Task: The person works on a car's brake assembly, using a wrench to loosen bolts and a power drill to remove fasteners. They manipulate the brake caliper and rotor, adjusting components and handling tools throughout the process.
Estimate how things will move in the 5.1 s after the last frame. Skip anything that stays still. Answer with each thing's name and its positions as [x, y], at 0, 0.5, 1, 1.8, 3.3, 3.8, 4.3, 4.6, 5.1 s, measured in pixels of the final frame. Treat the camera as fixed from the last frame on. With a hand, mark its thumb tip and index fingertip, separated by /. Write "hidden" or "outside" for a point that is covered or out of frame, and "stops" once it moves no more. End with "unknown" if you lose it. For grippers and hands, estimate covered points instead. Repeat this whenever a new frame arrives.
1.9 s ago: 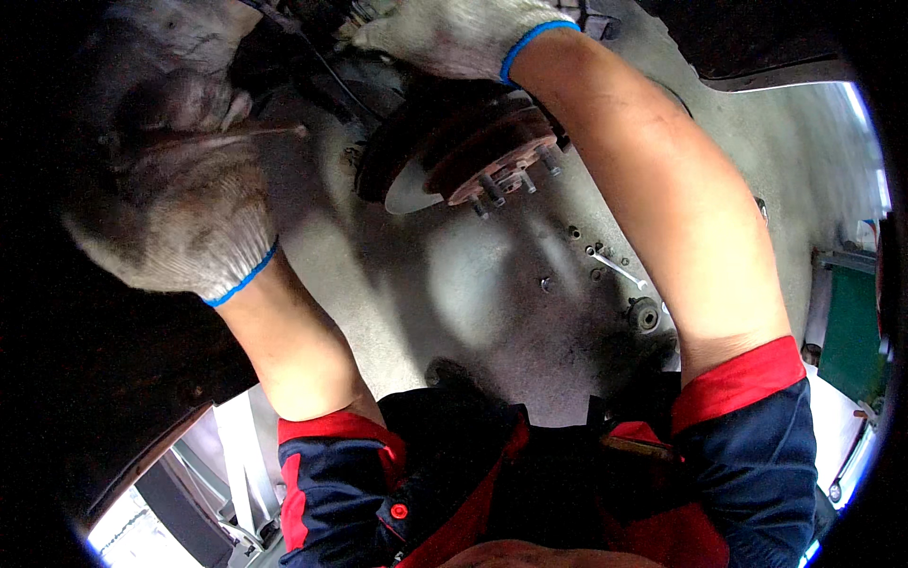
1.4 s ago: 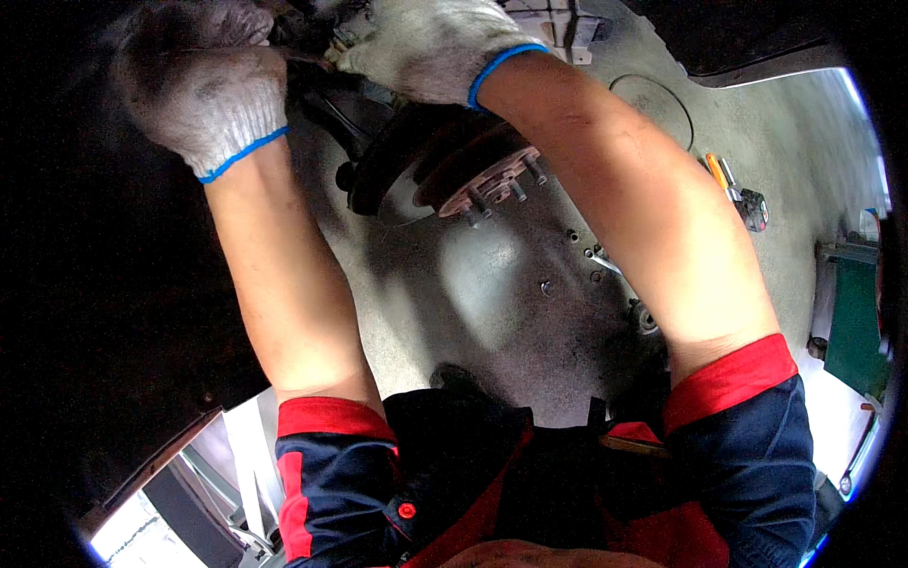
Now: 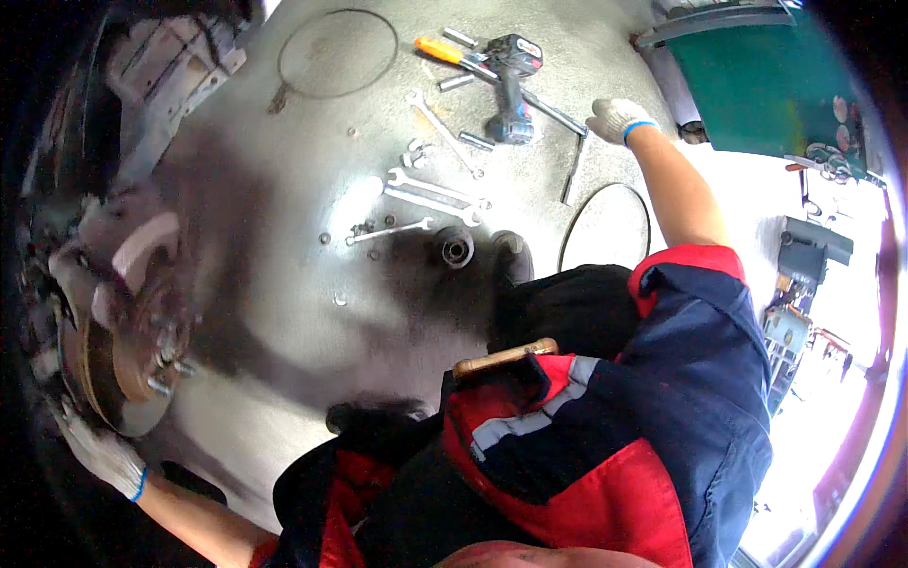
cordless impact driver: [512, 91] [514, 88] [542, 68] [550, 69] stops
silver combination wrench: [444, 133] [444, 133] [444, 133] [444, 133] [462, 81] hidden hidden hidden hidden
left hand: [73, 408]/[55, 388] [73, 419]/[54, 409] [80, 441]/[61, 440] [68, 423]/[56, 425] [85, 370]/[55, 351] [88, 348]/[88, 327] [100, 329]/[104, 337] [101, 329]/[107, 341] [99, 331]/[104, 356]
right hand: [592, 127]/[600, 121] [501, 100]/[523, 109] [544, 88]/[548, 75] [500, 102]/[500, 92] [503, 101]/[490, 101] unknown

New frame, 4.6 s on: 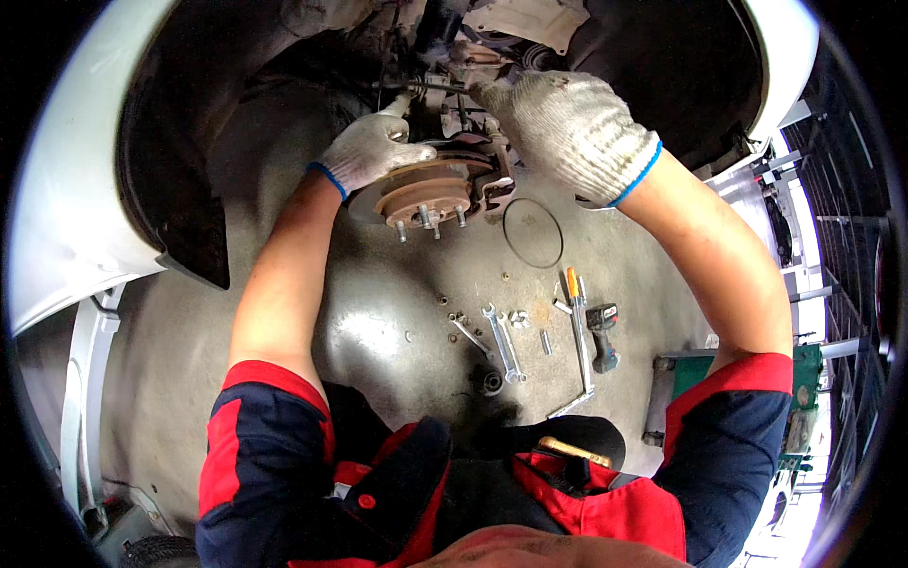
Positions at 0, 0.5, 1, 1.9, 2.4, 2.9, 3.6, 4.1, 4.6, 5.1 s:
silver combination wrench: [454, 88] [451, 88] [557, 140] [537, 337] [542, 346] hidden hidden hidden hidden hidden
rusty brown wrench: hidden hidden hidden hidden hidden hidden [342, 107] [344, 47] [381, 43] [350, 30]
left hand: [426, 156]/[391, 153] [428, 155]/[387, 150] [421, 151]/[391, 151] [378, 104]/[382, 93] [385, 93]/[374, 70] [420, 99]/[427, 69] [345, 17]/[348, 6] outside outside outside
right hand: [508, 120]/[486, 95] [501, 128]/[492, 103] [602, 210]/[606, 181] [541, 373]/[546, 364] [537, 318]/[542, 309] [469, 95]/[485, 91] [409, 102]/[466, 45] [401, 89]/[446, 49] [407, 88]/[446, 54] [413, 90]/[442, 67]

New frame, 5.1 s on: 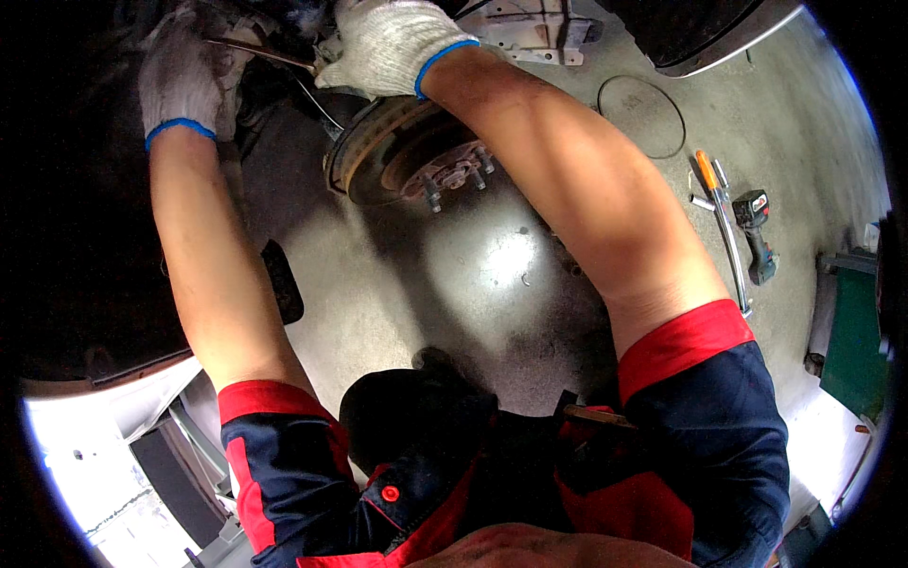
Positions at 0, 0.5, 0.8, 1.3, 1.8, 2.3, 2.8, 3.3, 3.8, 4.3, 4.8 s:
rusty brown wrench: [258, 51] [263, 51] [258, 80] [268, 82] [303, 98] [314, 112] [262, 78] [260, 67] [262, 75] [284, 91] [304, 107]
left hand: [189, 23]/[182, 15] [189, 33]/[194, 28] [181, 73]/[198, 65] [187, 90]/[217, 87] [287, 133]/[284, 123] [326, 157]/[321, 143] [200, 88]/[196, 78] [203, 70]/[203, 48] [213, 68]/[194, 63] [243, 117]/[243, 112] [296, 157]/[293, 140]
right hand: [326, 67]/[353, 13] [320, 67]/[348, 13] [319, 65]/[350, 11] [322, 65]/outside [332, 53]/[306, 32] [329, 64]/[314, 54] [331, 53]/[305, 16] [342, 43]/[355, 12] [366, 32]/[370, 32] stops

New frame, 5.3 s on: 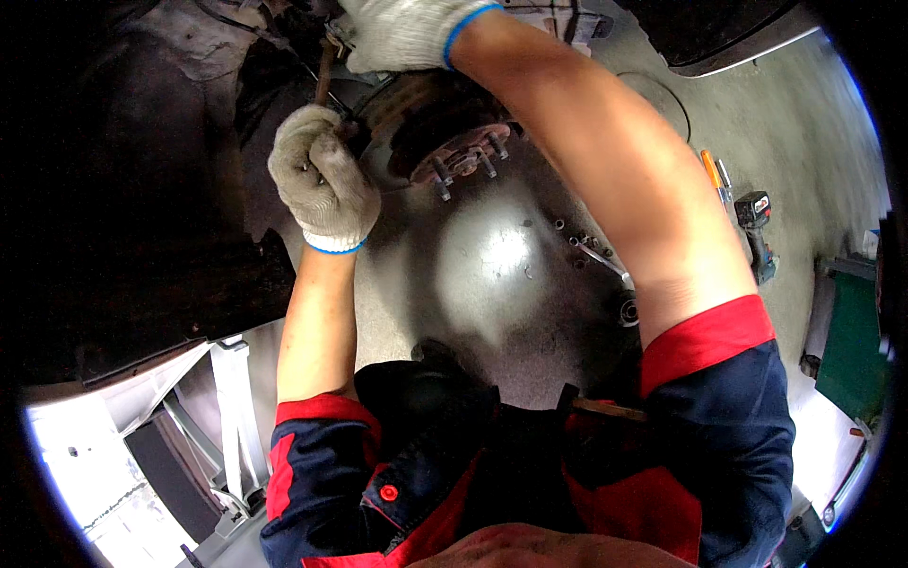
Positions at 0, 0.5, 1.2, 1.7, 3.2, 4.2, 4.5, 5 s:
rusty brown wrench: [322, 84] [315, 83] [302, 88] [252, 43] [303, 75] [316, 172] [321, 194] [286, 176]
left hand: [323, 139]/[314, 121] [301, 134]/[295, 113] [293, 133]/[275, 111] [221, 34]/[196, 18] [259, 109]/[250, 97] [188, 142]/[167, 157] [331, 38]/[318, 31] [299, 46]/[263, 71]
right hand: [354, 33]/outside [342, 29]/outside [339, 43]/[322, 34] [344, 41]/[325, 30] [344, 38]/[324, 17] [343, 45]/[316, 25] [350, 31]/[328, 5] [690, 167]/[689, 154]

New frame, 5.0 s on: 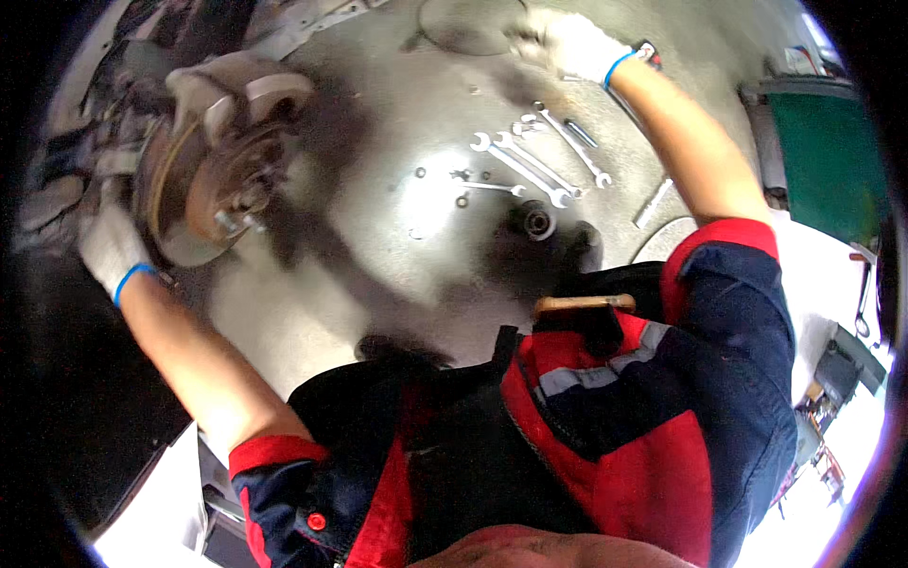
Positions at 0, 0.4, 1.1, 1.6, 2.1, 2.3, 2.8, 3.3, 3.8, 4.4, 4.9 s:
rusty brown wrench: [159, 274] [161, 269] [169, 295] [175, 293] hidden hidden hidden hidden hidden hidden hidden
small steel nut: hidden hidden [453, 186] [295, 101] [200, 127] [140, 114] [132, 105] [126, 111] hidden hidden hidden
left hand: [108, 174]/[102, 203] [105, 182]/[96, 190] [116, 184]/[106, 187] [120, 179]/[109, 178] [125, 168]/[115, 169] [121, 173]/[111, 176] [124, 161]/[114, 168] [124, 161]/[115, 166] [124, 162]/[115, 171] [134, 135]/[108, 160] [127, 129]/[99, 143]
right hand: [524, 50]/[520, 37] [543, 139]/[541, 135] [475, 216]/[474, 212] [318, 115]/[277, 101] [217, 125]/[198, 109] [152, 106]/[157, 98] [135, 96]/[140, 89] [137, 106]/[136, 103] [139, 132]/[135, 130] [136, 128]/[130, 128] [137, 117]/[138, 113]

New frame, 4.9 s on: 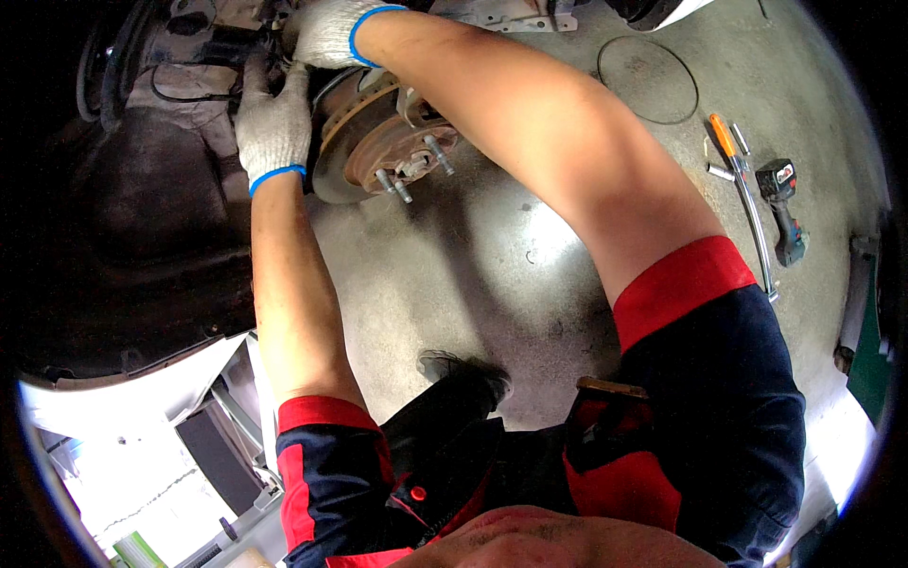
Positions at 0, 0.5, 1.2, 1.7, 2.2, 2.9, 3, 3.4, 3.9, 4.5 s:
small steel nut: hidden hidden [595, 223] [594, 223] [469, 198] [333, 22] [328, 26] [319, 38] [322, 31] [317, 23]
left hand: [299, 59]/[261, 57] [313, 51]/[292, 35] [285, 64]/[257, 57] [277, 74]/[252, 78] [294, 71]/[286, 49] [304, 67]/[297, 43] stops
right hand: [308, 50]/[308, 46] [307, 44]/[308, 39] [647, 221]/[644, 218] [604, 230]/[603, 220] [486, 218]/[453, 201] [335, 25]/[359, 3] [333, 35]/[353, 14] [323, 40]/[334, 30] [313, 32]/[351, 33] [307, 24]/[356, 24]

